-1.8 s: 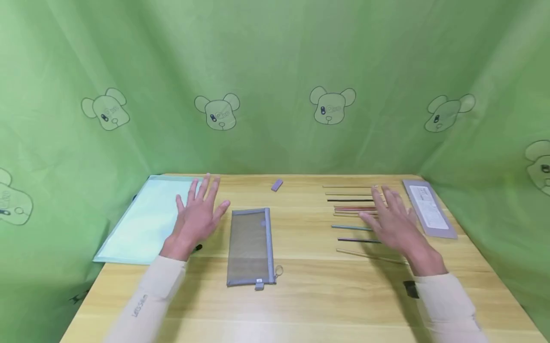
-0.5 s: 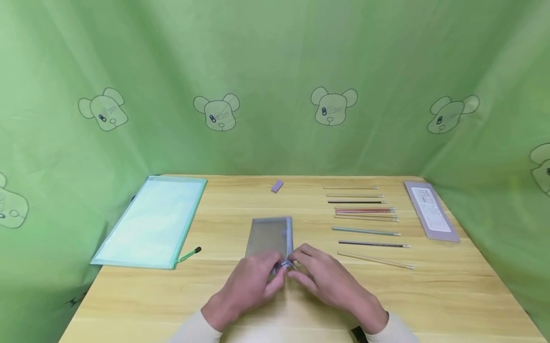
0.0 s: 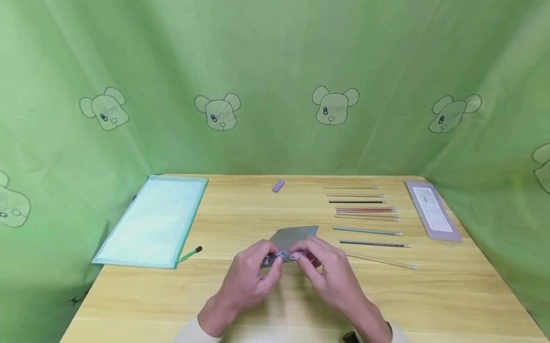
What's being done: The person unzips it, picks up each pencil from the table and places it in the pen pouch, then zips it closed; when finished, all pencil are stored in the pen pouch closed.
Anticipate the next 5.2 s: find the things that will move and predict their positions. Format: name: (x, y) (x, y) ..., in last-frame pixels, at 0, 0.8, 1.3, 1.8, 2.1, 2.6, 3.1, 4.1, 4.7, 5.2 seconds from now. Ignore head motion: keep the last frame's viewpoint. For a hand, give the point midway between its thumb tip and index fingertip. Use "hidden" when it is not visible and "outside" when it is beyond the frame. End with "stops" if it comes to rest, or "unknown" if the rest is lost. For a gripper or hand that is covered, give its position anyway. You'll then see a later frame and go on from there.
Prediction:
gray mesh pen pouch: (290, 245) (296, 254) (278, 271) (278, 274) (285, 280) (295, 299) (301, 293) (251, 250) (246, 247) (245, 246)
yellow pencil: (377, 260) (377, 260) (377, 260) (377, 260) (377, 260) (377, 260) (377, 260) (377, 260) (358, 243) (321, 236)
left hand: (294, 258) (291, 262) (262, 263) (242, 264) (251, 275) (285, 271) (305, 270) (259, 240) (253, 236) (252, 235)
right hand: (305, 254) (307, 266) (323, 262) (351, 254) (351, 254) (354, 257) (361, 254) (381, 227) (394, 261) (348, 250)

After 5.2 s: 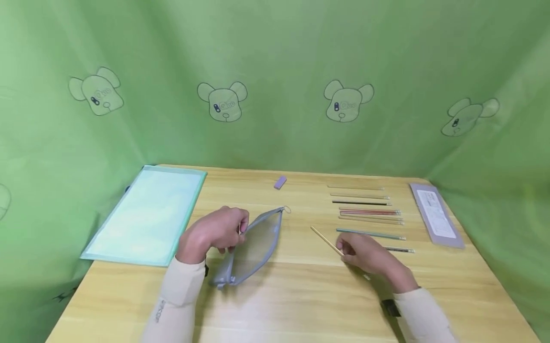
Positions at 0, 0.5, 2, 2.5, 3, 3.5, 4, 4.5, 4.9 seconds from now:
gray mesh pen pouch: (248, 249) (248, 241) (262, 231) (268, 239) (276, 245) (279, 247) (283, 236) (268, 236) (264, 237)
yellow pencil: (340, 252) (323, 243) (301, 223) (303, 230) (305, 232) (305, 233) (303, 231) hidden hidden
left hand: (256, 237) (256, 231) (269, 219) (281, 227) (290, 234) (294, 235) (293, 226) (282, 224) (280, 227)
right hand: (352, 254) (333, 243) (312, 233) (308, 233) (308, 232) (305, 231) (305, 226) (320, 221) (356, 228)

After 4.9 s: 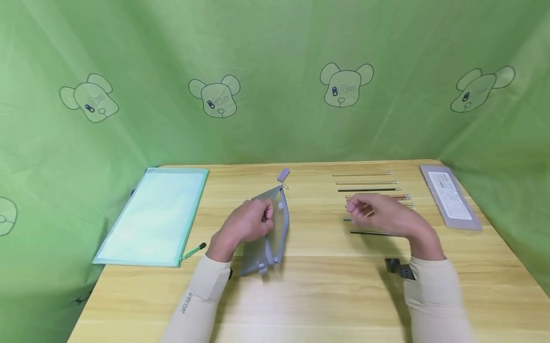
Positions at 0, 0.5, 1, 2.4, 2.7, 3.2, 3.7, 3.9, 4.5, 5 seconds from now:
dark blue pencil: (384, 233) (384, 233) (389, 234) (373, 231) (372, 233) (364, 230) (358, 228) (355, 227) (346, 225) (335, 214)
right hand: (362, 218) (408, 234) (411, 236) (394, 235) (392, 235) (382, 233) (375, 232) (371, 232) (362, 230) (351, 220)

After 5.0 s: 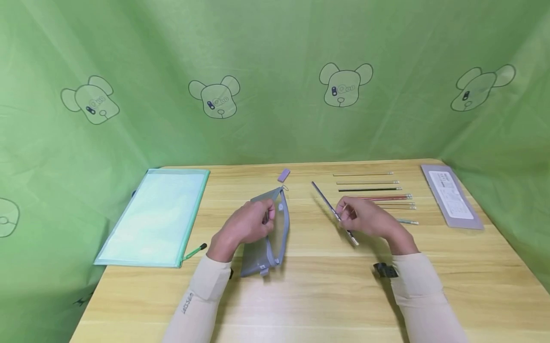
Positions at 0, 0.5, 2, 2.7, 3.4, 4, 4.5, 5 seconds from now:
gray mesh pen pouch: (266, 233) (270, 232) (287, 238) (279, 230) (273, 230) (273, 230) (274, 230) hidden
dark blue pencil: (335, 213) (317, 219) (300, 225) hidden hidden hidden hidden hidden
teal pencil: (406, 221) (406, 221) (406, 221) (406, 221) (406, 221) (406, 221) (385, 225) (384, 232)
left hand: (285, 223) (285, 219) (304, 224) (288, 216) (283, 216) stops
right hand: (351, 220) (335, 226) (315, 222) (317, 219) (373, 202) (395, 212) (397, 218) (402, 226)

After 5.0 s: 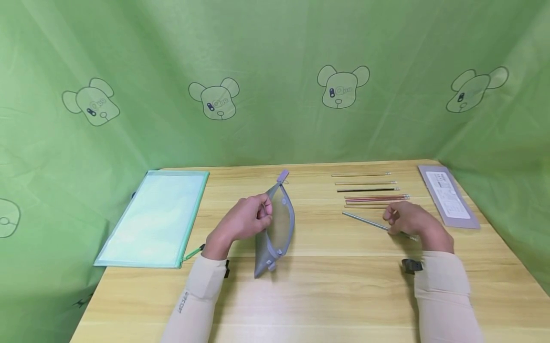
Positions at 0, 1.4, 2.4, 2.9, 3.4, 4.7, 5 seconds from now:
teal pencil: (380, 226) (359, 223) (342, 221) (334, 212) (323, 210) (292, 222) (289, 225)
right hand: (400, 226) (376, 231) (363, 230) (356, 222) (348, 222) (311, 226) (311, 226)

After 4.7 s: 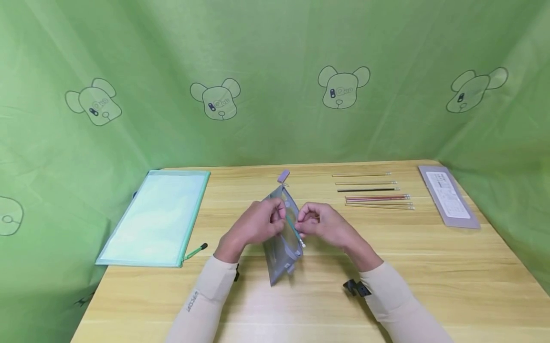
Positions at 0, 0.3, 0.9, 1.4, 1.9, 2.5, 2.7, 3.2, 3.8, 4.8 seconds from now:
teal pencil: (293, 221) (290, 224) (287, 218) (284, 230) hidden hidden hidden hidden hidden hidden
pair of yellow pencils: (379, 206) (379, 206) (379, 206) (379, 206) (379, 206) (379, 206) (379, 206) (379, 220) (366, 221) (365, 224)
right hand: (311, 225) (312, 226) (310, 233) (309, 233) (339, 208) (385, 199) (385, 203) (391, 213) (377, 220) (379, 226)

